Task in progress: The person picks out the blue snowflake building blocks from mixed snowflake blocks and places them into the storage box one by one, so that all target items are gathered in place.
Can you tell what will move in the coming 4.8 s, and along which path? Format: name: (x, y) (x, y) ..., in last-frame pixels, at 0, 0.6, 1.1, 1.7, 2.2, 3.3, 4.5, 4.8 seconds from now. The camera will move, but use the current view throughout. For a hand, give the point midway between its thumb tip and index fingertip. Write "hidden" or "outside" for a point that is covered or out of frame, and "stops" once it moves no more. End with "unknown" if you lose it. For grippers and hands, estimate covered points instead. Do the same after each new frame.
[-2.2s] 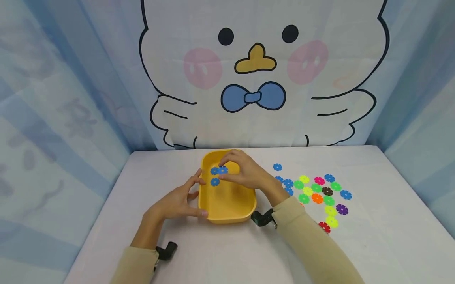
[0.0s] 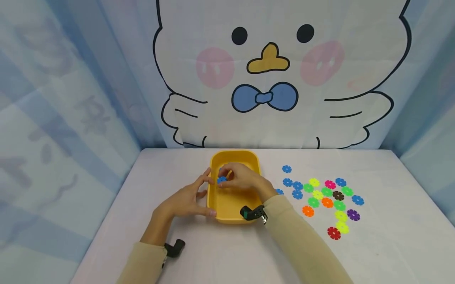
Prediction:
right hand: (221, 181) (221, 185) (221, 189) (221, 180) (228, 183) (256, 182) (277, 186) (278, 188)

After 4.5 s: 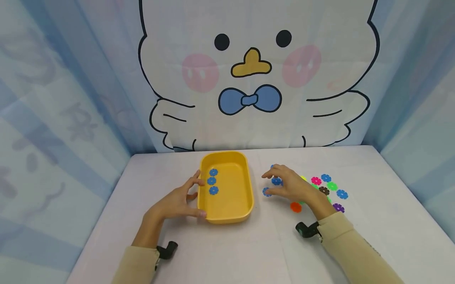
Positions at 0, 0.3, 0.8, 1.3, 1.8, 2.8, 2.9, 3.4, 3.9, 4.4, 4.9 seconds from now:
blue snowflake block: (267, 192) (267, 192) (267, 191) (268, 191) (268, 191) (262, 180) (261, 179) (251, 170) (238, 176) (225, 174) (218, 180)
right hand: (265, 185) (267, 186) (266, 190) (267, 192) (265, 193) (260, 183) (259, 182) (250, 173) (235, 177) (224, 177) (216, 182)

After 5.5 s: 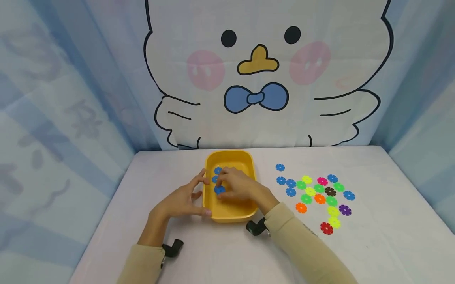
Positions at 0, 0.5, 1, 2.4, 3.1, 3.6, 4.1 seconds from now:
right hand: (219, 192) (217, 199) (217, 199) (256, 184) (270, 182) (277, 184) (287, 183)

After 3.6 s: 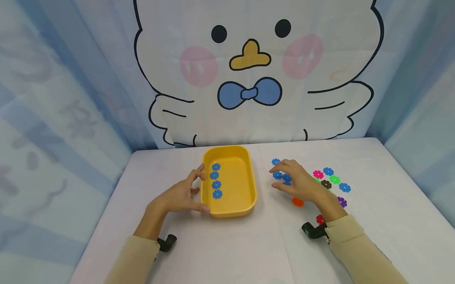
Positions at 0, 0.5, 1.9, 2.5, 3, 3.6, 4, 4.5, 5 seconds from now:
blue snowflake block: (286, 186) (286, 186) (286, 186) (284, 185) (286, 187) (281, 182) (272, 177) (265, 171) (254, 172)
right hand: (272, 179) (283, 177) (287, 187) (284, 186) (283, 189) (279, 184) (270, 179) (264, 174) (253, 175)

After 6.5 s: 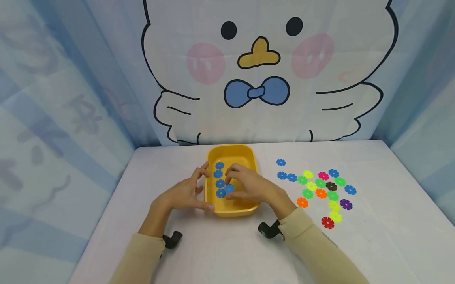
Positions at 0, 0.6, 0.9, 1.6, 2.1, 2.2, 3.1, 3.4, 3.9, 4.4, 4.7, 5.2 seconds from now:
blue snowflake block: (229, 189) (223, 200) (222, 204) stops
right hand: (227, 191) (222, 202) (220, 205) (220, 204) (225, 196) (228, 194) (248, 171) (254, 170) (266, 171) (277, 171) (283, 170) (289, 174)

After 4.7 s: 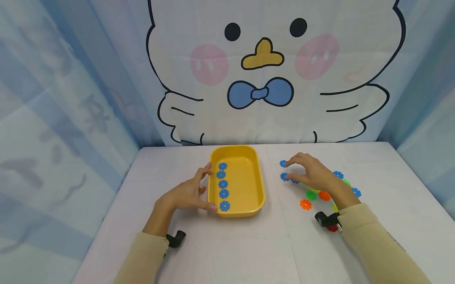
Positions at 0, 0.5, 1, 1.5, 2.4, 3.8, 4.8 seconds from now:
blue snowflake block: (295, 180) (295, 180) (295, 179) (293, 178) (287, 176) (257, 162) (238, 156)
right hand: (287, 172) (293, 176) (295, 179) (293, 180) (285, 179) (256, 166) (236, 158)

